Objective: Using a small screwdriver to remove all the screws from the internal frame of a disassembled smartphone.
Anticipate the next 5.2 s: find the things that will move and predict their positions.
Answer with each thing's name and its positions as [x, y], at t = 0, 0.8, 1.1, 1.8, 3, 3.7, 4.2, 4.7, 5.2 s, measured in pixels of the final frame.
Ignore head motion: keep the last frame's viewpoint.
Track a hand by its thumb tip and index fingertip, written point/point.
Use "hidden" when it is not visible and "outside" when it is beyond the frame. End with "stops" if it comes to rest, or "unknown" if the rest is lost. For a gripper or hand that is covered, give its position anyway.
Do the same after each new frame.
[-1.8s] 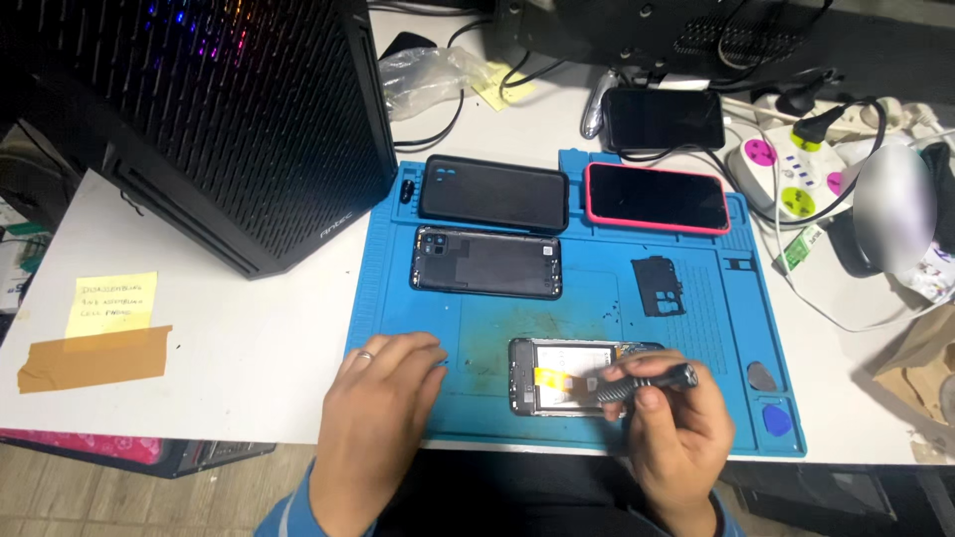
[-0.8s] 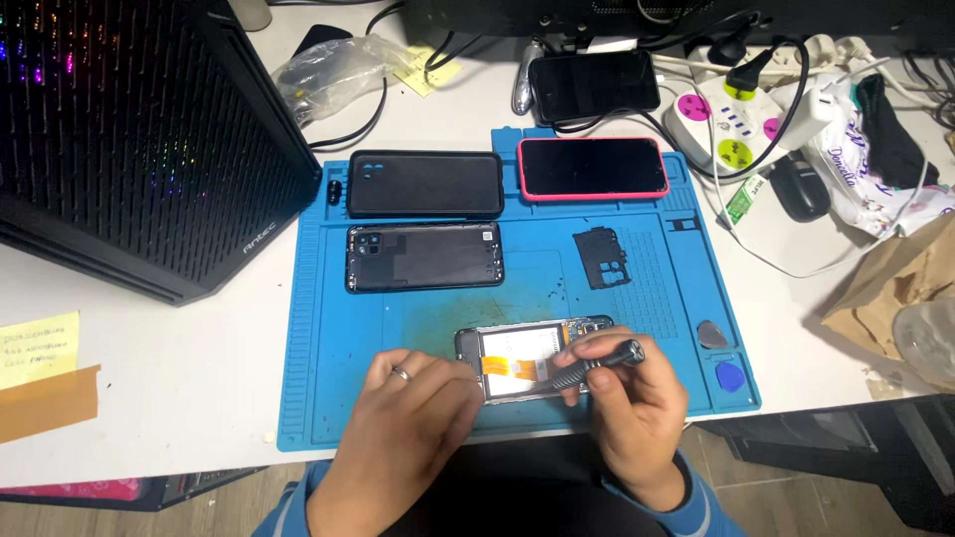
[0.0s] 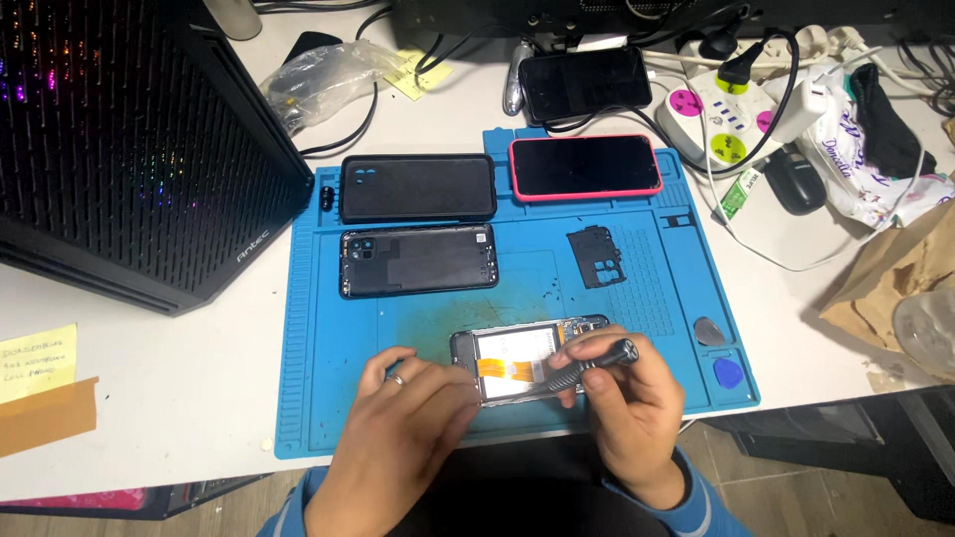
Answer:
left hand: [475, 408]/[477, 398] [473, 429]/[461, 430] [473, 437]/[485, 426] [471, 404]/[463, 406] [464, 425]/[476, 409] [464, 397]/[467, 408] [434, 398]/[441, 391] [462, 390]/[458, 405] [474, 409]/[476, 400]

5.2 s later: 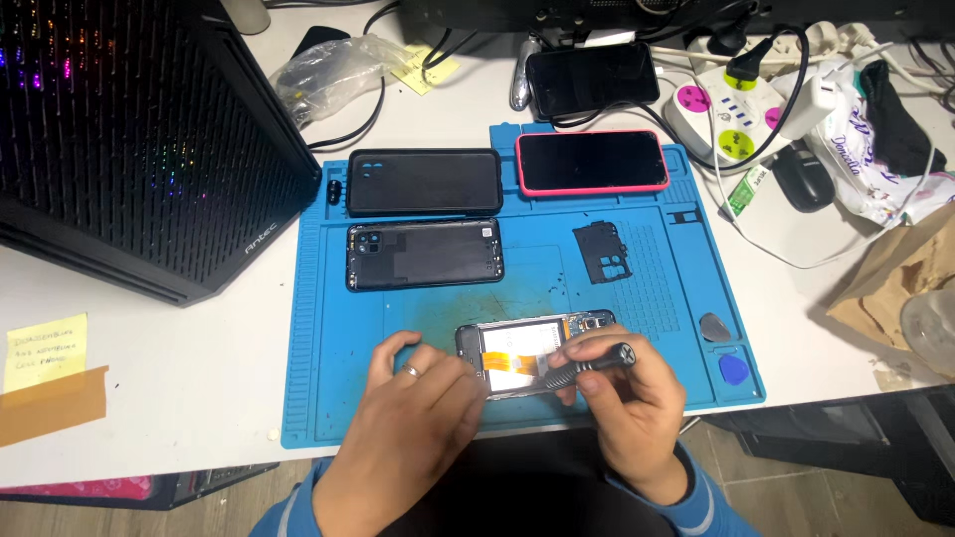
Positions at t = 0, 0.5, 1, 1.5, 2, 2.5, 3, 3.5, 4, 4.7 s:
small black precision screwdriver: [577, 370] [579, 368] [580, 369] [580, 369] [579, 369] [575, 369] [575, 368] [576, 368] [575, 368] [540, 385]
left hand: [479, 403]/[481, 394] [474, 392]/[473, 399] [470, 398]/[473, 403] [465, 389]/[470, 393] [486, 406]/[494, 403] [486, 402]/[481, 399] [478, 392]/[479, 387] [482, 387]/[483, 394] [479, 397]/[481, 384] [473, 399]/[471, 388]
right hand: [585, 370]/[575, 358] [586, 373]/[576, 358] [586, 372]/[577, 359] [587, 372]/[577, 359] [585, 374]/[575, 359] [581, 371]/[572, 358] [582, 371]/[572, 359] [584, 372]/[574, 357] [581, 371]/[573, 358] [526, 392]/[532, 376]

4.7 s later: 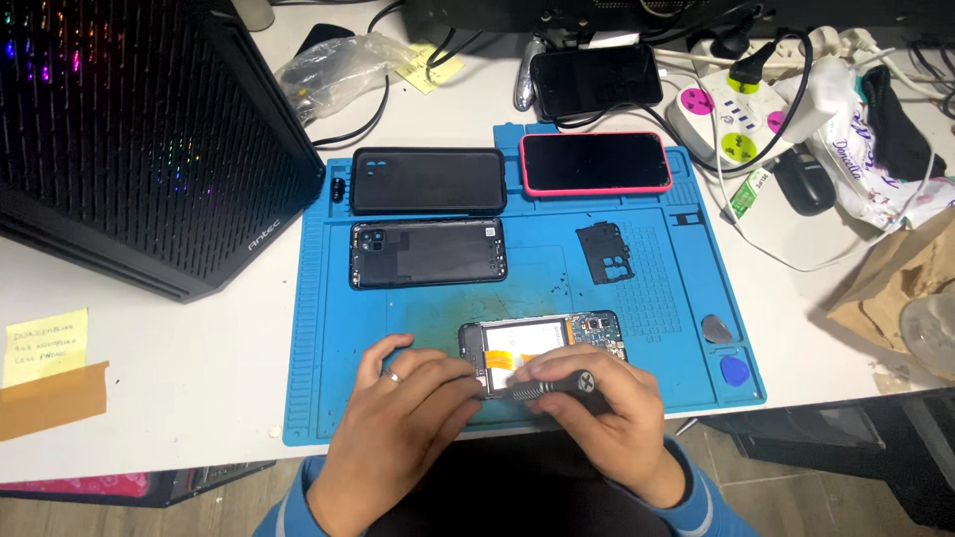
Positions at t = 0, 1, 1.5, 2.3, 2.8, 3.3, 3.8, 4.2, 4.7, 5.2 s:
small black precision screwdriver: [546, 386] [540, 382] [539, 378] [502, 375] [501, 381] [510, 384] [516, 382] [518, 387] [508, 393] [522, 389]
left hand: [478, 399]/[476, 388] [474, 401]/[471, 395] [473, 402]/[472, 394] [473, 402]/[469, 393] [472, 403]/[468, 394] [470, 404]/[469, 393] [466, 406]/[462, 400] stops
right hand: [531, 393]/[538, 377] [534, 385]/[537, 372] [539, 380]/[531, 366] [517, 366]/[489, 364] [512, 377]/[493, 373] [509, 387]/[521, 380] [521, 386]/[525, 371] [522, 392]/[524, 381] [526, 393]/[507, 390] [518, 397]/[538, 382]

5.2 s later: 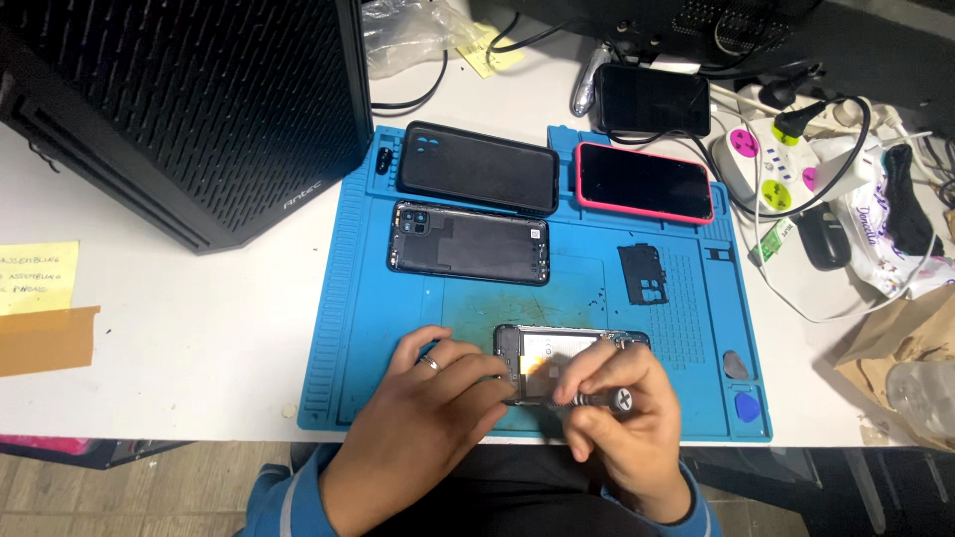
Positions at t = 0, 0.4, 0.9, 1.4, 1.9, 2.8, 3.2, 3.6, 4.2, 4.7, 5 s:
small black precision screwdriver: [579, 400] [577, 401] [566, 408] [572, 403] [569, 396] [563, 410] [563, 414] [563, 409] [580, 389] [563, 397] [565, 396]
left hand: [503, 412]/[506, 398] [503, 412]/[505, 397] [504, 413]/[504, 399] [502, 415]/[504, 397] [501, 414]/[503, 400] [496, 414]/[500, 401] [500, 414]/[501, 400] [499, 416]/[505, 399] [495, 423]/[511, 355] stops
right hand: [577, 408]/[595, 395] [581, 409]/[588, 396] [588, 409]/[562, 406] [572, 413]/[588, 400] [592, 403]/[570, 376] [574, 416]/[564, 402] [566, 422]/[563, 406] [577, 413]/[563, 399] [569, 397]/[580, 383] [562, 405]/[563, 390] [567, 407]/[567, 389]

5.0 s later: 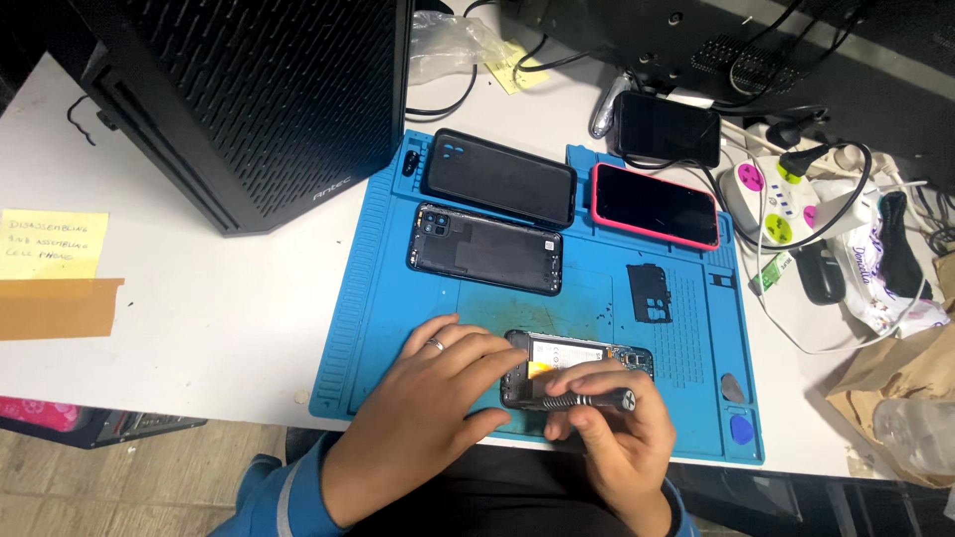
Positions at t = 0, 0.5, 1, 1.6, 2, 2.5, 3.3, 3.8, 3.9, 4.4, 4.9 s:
small black precision screwdriver: [579, 400] [581, 401] [580, 403] [566, 387] [555, 386] [561, 379] [565, 386] [562, 387] [558, 395] [553, 399] [645, 390]
right hand: [581, 410]/[581, 394] [583, 410]/[585, 396] [582, 413]/[581, 396] [566, 392]/[571, 388] [559, 390]/[554, 384] [550, 384]/[571, 374] [556, 390]/[567, 379] [575, 391]/[549, 369] [565, 400]/[541, 390] [561, 405]/[536, 393] [642, 392]/[655, 374]

